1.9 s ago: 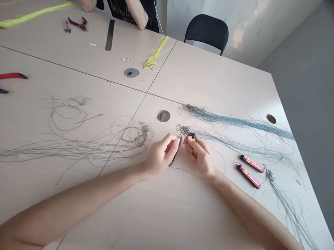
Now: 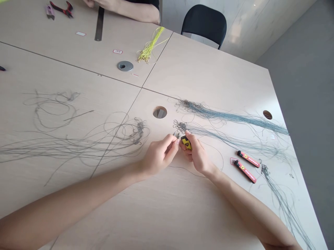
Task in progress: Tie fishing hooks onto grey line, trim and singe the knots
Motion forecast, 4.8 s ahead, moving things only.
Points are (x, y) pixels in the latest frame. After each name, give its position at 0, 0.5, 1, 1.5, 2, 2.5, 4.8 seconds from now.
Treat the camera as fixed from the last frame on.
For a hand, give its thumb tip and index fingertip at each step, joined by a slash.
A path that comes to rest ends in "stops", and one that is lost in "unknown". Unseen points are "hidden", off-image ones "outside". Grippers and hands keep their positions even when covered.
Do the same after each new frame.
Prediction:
yellow lighter: (186, 143) (181, 186) stops
grey line with hook: (178, 139) (176, 134) (179, 140) (182, 138) (183, 141) (186, 142) hidden
left hand: (177, 142)/(175, 150) (177, 136)/(171, 145) (179, 141)/(174, 150) (186, 141)/(176, 148) (182, 144)/(176, 152) (182, 141)/(184, 141) unknown
right hand: (185, 128)/(186, 147) (179, 189)/(174, 183) (188, 153)/(184, 147) (185, 140)/(183, 142) (185, 139)/(184, 145) (188, 139)/(188, 146) unknown

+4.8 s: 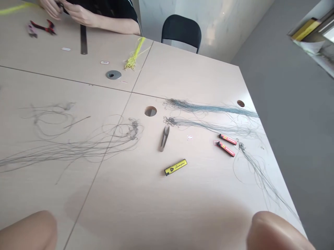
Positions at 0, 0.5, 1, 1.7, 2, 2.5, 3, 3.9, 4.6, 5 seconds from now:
grey line with hook: hidden hidden (126, 111) (127, 119) hidden hidden hidden hidden hidden hidden
grey line with hook: hidden hidden hidden hidden hidden (124, 128) (123, 129) (126, 122) (130, 121) (146, 106)

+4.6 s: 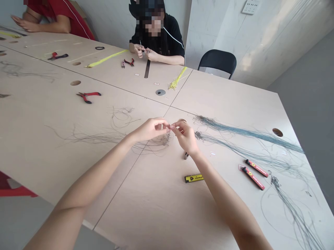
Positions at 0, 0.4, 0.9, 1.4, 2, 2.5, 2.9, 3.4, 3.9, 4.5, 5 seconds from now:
grey line with hook: (170, 127) (187, 118) (233, 133) outside (216, 128) (214, 124) (214, 135) (218, 137) (218, 133) stops
left hand: (170, 129)/(168, 132) (165, 134)/(162, 136) (153, 135)/(150, 137) (182, 127)/(180, 121) (219, 130)/(210, 138) (214, 125)/(208, 133) (216, 135)/(207, 143) (215, 136)/(212, 144) (219, 130)/(212, 139) (216, 128)/(213, 138) (219, 130)/(215, 135)
right hand: (171, 126)/(171, 130) (188, 116)/(188, 120) unknown

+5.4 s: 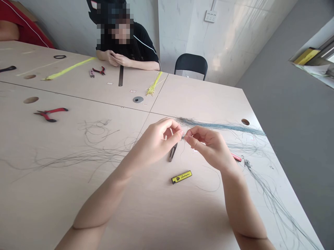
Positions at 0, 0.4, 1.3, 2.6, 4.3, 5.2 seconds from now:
yellow lighter: (182, 177) (182, 177) (182, 177) (182, 177) (182, 177) (202, 165)
grey line with hook: (184, 137) (185, 135) (183, 127) (189, 127) hidden (183, 142)
left hand: (183, 131)/(180, 138) (182, 131)/(180, 138) (181, 122)/(180, 129) (189, 125)/(185, 140) unknown
right hand: (185, 137)/(186, 142) (187, 134)/(188, 142) (185, 130)/(185, 133) (189, 126)/(189, 130) unknown

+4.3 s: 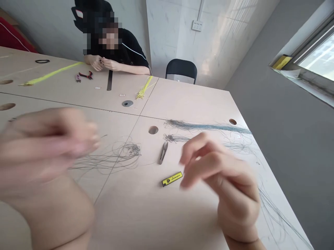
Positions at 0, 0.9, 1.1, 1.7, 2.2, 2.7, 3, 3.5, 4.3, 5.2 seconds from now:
yellow lighter: (172, 179) (188, 167) (200, 148) (174, 135) (179, 138) (178, 140) (178, 140) (177, 139) (165, 151) (172, 160)
grey line with hook: hidden (166, 141) (171, 144) (168, 136) (173, 134) (177, 136) (177, 136) (176, 134) (152, 121) (160, 130)

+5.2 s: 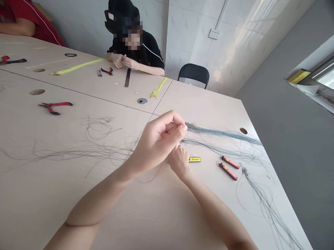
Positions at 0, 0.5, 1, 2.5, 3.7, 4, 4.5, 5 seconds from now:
metal thread snips: (177, 158) (176, 159) (191, 149) (207, 139) (204, 137) (204, 137) (205, 136) (177, 146)
grey line with hook: (187, 128) (191, 134) (185, 125) (190, 128) (192, 131) (193, 131) (192, 130) (163, 104)
left hand: (183, 126)/(177, 136) (187, 132)/(183, 140) (181, 125)/(176, 134) (187, 126)/(183, 133) (190, 128)/(186, 137) (190, 128)/(185, 137) (189, 128)/(185, 136) (159, 103)/(152, 110)
right hand: (171, 150)/(172, 146) (175, 149)/(173, 142) (186, 146)/(183, 135) (204, 126)/(190, 127) (198, 132)/(197, 140) (198, 132)/(198, 141) (201, 130)/(197, 135) (170, 148)/(169, 146)

